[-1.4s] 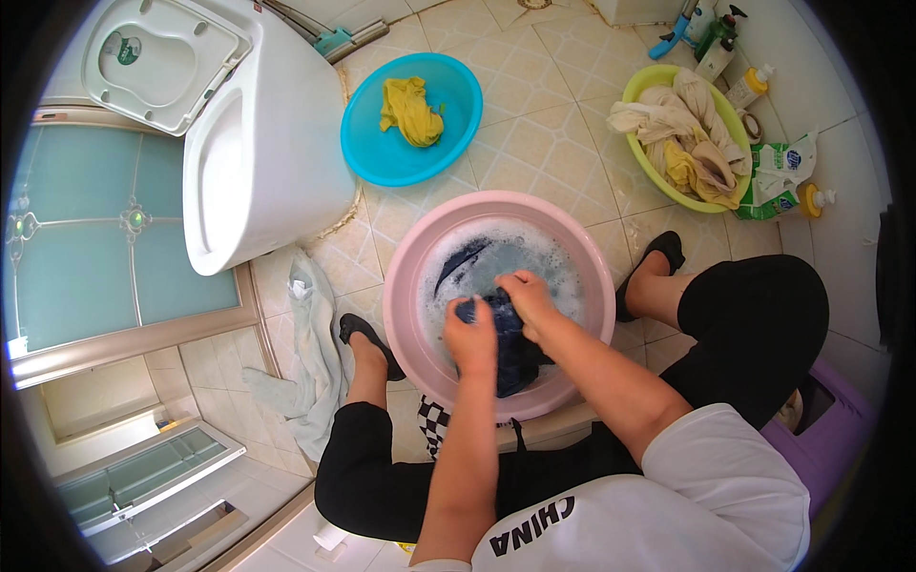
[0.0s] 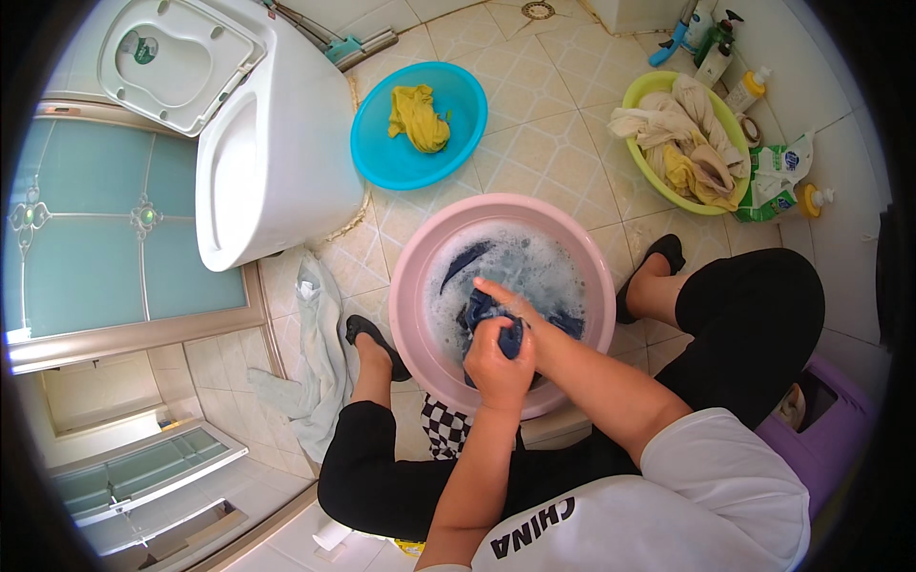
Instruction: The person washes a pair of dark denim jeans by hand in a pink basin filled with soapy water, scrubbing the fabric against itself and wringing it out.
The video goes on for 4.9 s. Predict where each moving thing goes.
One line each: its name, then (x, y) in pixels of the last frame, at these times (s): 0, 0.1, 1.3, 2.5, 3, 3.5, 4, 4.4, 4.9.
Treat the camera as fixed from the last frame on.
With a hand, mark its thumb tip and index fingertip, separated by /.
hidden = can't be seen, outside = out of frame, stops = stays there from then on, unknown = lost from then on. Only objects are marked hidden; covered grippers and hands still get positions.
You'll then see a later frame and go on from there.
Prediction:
dark blue denim jeans: (494, 317) (491, 318) (519, 334) (500, 315) (522, 340) (500, 320) (502, 336) (518, 319) (514, 301)
left hand: (519, 327)/(508, 325) (510, 323)/(499, 322) (497, 310)/(487, 301) (465, 307)/(443, 295) (496, 314)/(486, 300) (547, 328)/(538, 326) (453, 311)/(454, 322) (503, 333)/(492, 306) (535, 329)/(532, 310)
right hand: (479, 283)/(472, 297) (478, 285)/(475, 294) (510, 286)/(523, 271) (515, 270)/(519, 250) (513, 291)/(522, 279) (497, 273)/(495, 289) (488, 283)/(494, 286) (509, 329)/(507, 307) (526, 257)/(505, 273)

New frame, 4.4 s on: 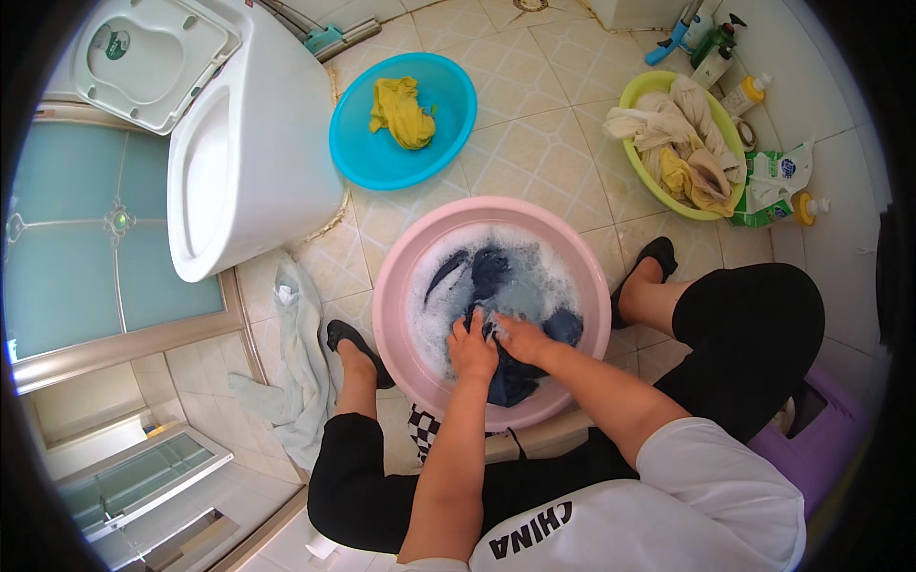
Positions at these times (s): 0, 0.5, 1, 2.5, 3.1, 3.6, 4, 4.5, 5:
dark blue denim jeans: (504, 323) (501, 309) (497, 325) (502, 317) (485, 342) (514, 339) (504, 307) (501, 330) (491, 334)
left hand: (488, 338)/(477, 311) (525, 340)/(522, 320) (504, 315)/(494, 319) (556, 343)/(546, 338) (430, 325)/(426, 327) (491, 338)/(471, 310) (519, 335)/(523, 316) (520, 330)/(513, 337) (472, 352)/(468, 338)
right hand: (495, 334)/(492, 312) (513, 261)/(490, 277) (490, 292)/(482, 300) (504, 259)/(491, 284) (461, 294)/(464, 296) (533, 319)/(535, 313) (506, 266)/(513, 262) (484, 289)/(483, 302) (461, 277)/(469, 285)

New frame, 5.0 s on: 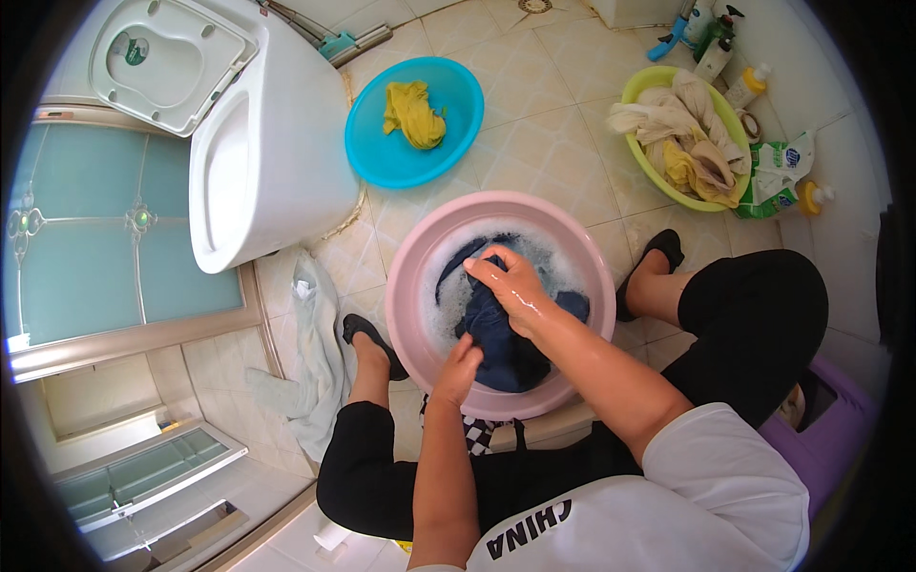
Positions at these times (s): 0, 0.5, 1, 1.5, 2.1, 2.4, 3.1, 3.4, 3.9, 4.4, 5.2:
dark blue denim jeans: (498, 323) (478, 302) (518, 340) (513, 314) (505, 335) (513, 322) (515, 305) (501, 315) (499, 328) (519, 341) (502, 325)
left hand: (480, 342)/(477, 329) (431, 318)/(422, 309) (490, 338)/(490, 303) (567, 347)/(557, 331) (464, 309)/(464, 318) (491, 317)/(472, 302) (555, 334)/(551, 314) (525, 317)/(516, 320) (453, 310)/(451, 313) (490, 323)/(475, 309) (511, 318)/(505, 319)
right hand: (467, 265)/(475, 273) (491, 239)/(508, 238) (530, 312)/(527, 285) (517, 259)/(506, 275) (489, 295)/(489, 298) (516, 291)/(524, 266) (515, 252)/(499, 269) (489, 278)/(486, 288) (493, 267)/(498, 275) (523, 318)/(523, 291) (491, 286)/(493, 288)

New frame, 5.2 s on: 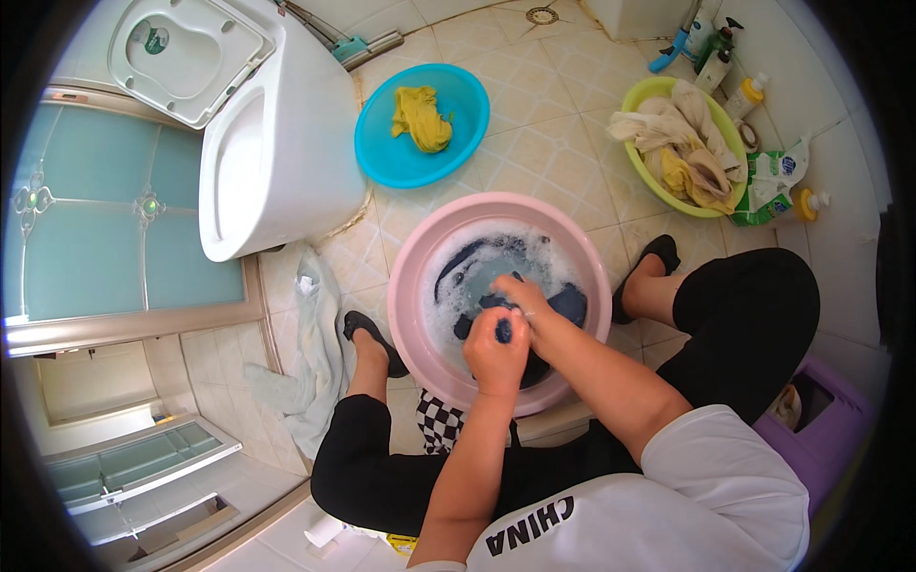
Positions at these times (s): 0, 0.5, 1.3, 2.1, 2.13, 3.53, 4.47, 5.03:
dark blue denim jeans: (504, 320) (489, 328) (478, 294) (478, 338) (479, 338) (469, 320) (487, 296) (490, 287)
left hand: (513, 312)/(507, 314) (456, 293)/(453, 289) (519, 351)/(495, 338) (425, 354)/(440, 337) (424, 353)/(439, 337) (393, 365)/(410, 334) (426, 336)/(407, 312) (443, 350)/(427, 322)
right hand: (495, 283)/(496, 284) (506, 306)/(515, 274) (468, 264)/(456, 263) (488, 350)/(459, 314) (484, 349)/(460, 317) (527, 254)/(520, 242) (513, 246)/(499, 250) (539, 217)/(546, 228)

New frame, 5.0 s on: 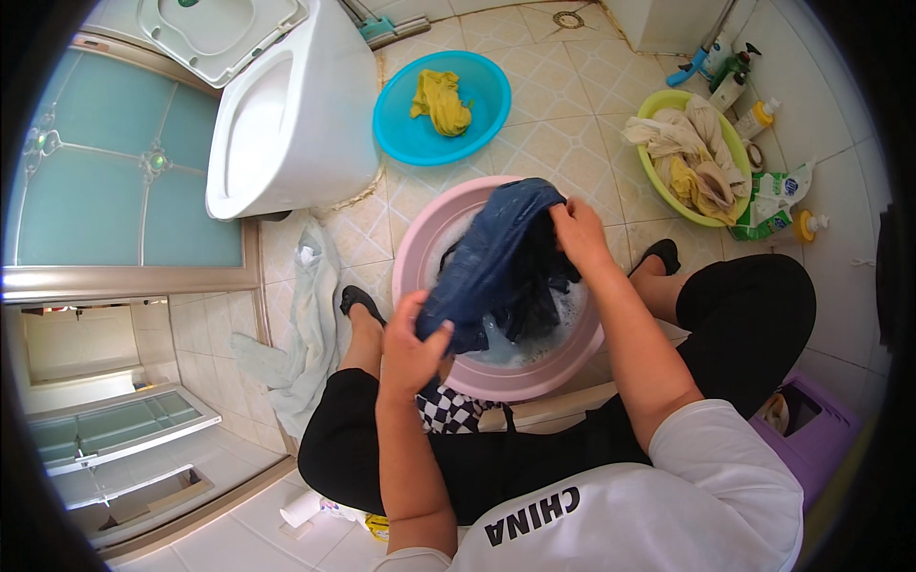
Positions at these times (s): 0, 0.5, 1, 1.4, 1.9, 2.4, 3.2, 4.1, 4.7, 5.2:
dark blue denim jeans: (498, 266) (521, 288) (487, 302) (446, 294) (498, 291) (461, 301) (454, 312) (504, 289) (501, 306) (501, 286)
left hand: (446, 325)/(433, 295) (466, 322)/(465, 300) (419, 300)/(422, 288) (362, 294)/(358, 298) (460, 309)/(449, 293) (426, 331)/(426, 297) (350, 348)/(360, 301) (492, 324)/(464, 266) (475, 319)/(464, 305) (544, 308)/(525, 293)
right hand: (550, 204)/(555, 216) (520, 231)/(500, 256) (497, 254)/(488, 273) (517, 282)/(513, 269) (486, 269)/(475, 269) (493, 271)/(472, 257) (527, 255)/(512, 263) (534, 304)/(531, 249) (526, 289)/(526, 266) (518, 252)/(496, 273)

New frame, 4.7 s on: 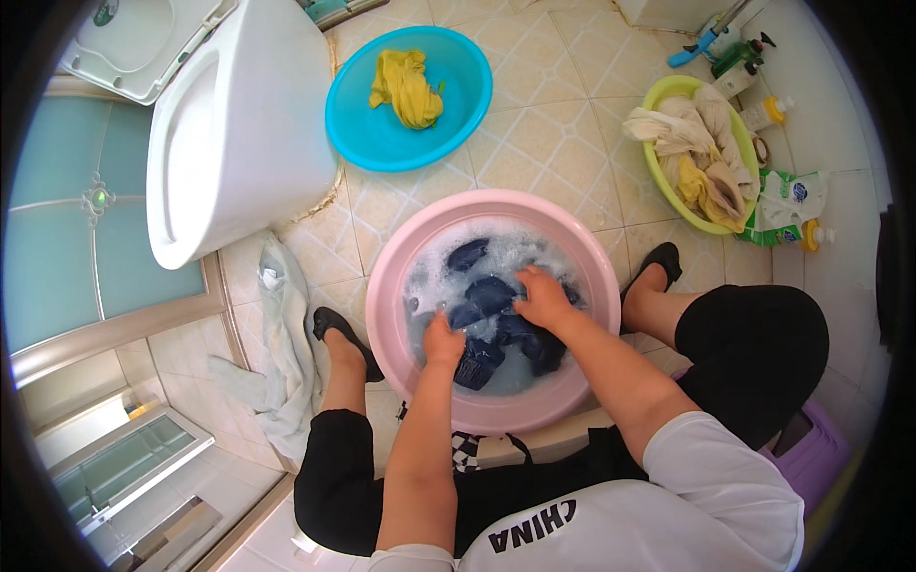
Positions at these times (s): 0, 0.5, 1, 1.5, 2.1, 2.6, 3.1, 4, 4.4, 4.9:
dark blue denim jeans: (497, 317) (499, 311) (499, 328) (508, 322) (515, 313) (501, 301) (504, 314) (510, 306) (493, 298) (500, 317)
left hand: (468, 330)/(456, 313) (548, 337)/(527, 322) (464, 293)/(457, 301) (506, 347)/(471, 312) (521, 328)/(494, 296) (510, 301)/(495, 310) (487, 329)/(453, 297) (519, 335)/(501, 300) (521, 317)/(501, 308) (442, 311)/(430, 301)
right hand: (524, 302)/(523, 276) (517, 271)/(493, 292) (511, 279)/(501, 287) (525, 322)/(526, 282) (536, 281)/(512, 272) (505, 279)/(486, 294) (522, 310)/(525, 266) (531, 265)/(500, 282) (501, 276)/(477, 289) (516, 274)/(516, 260)

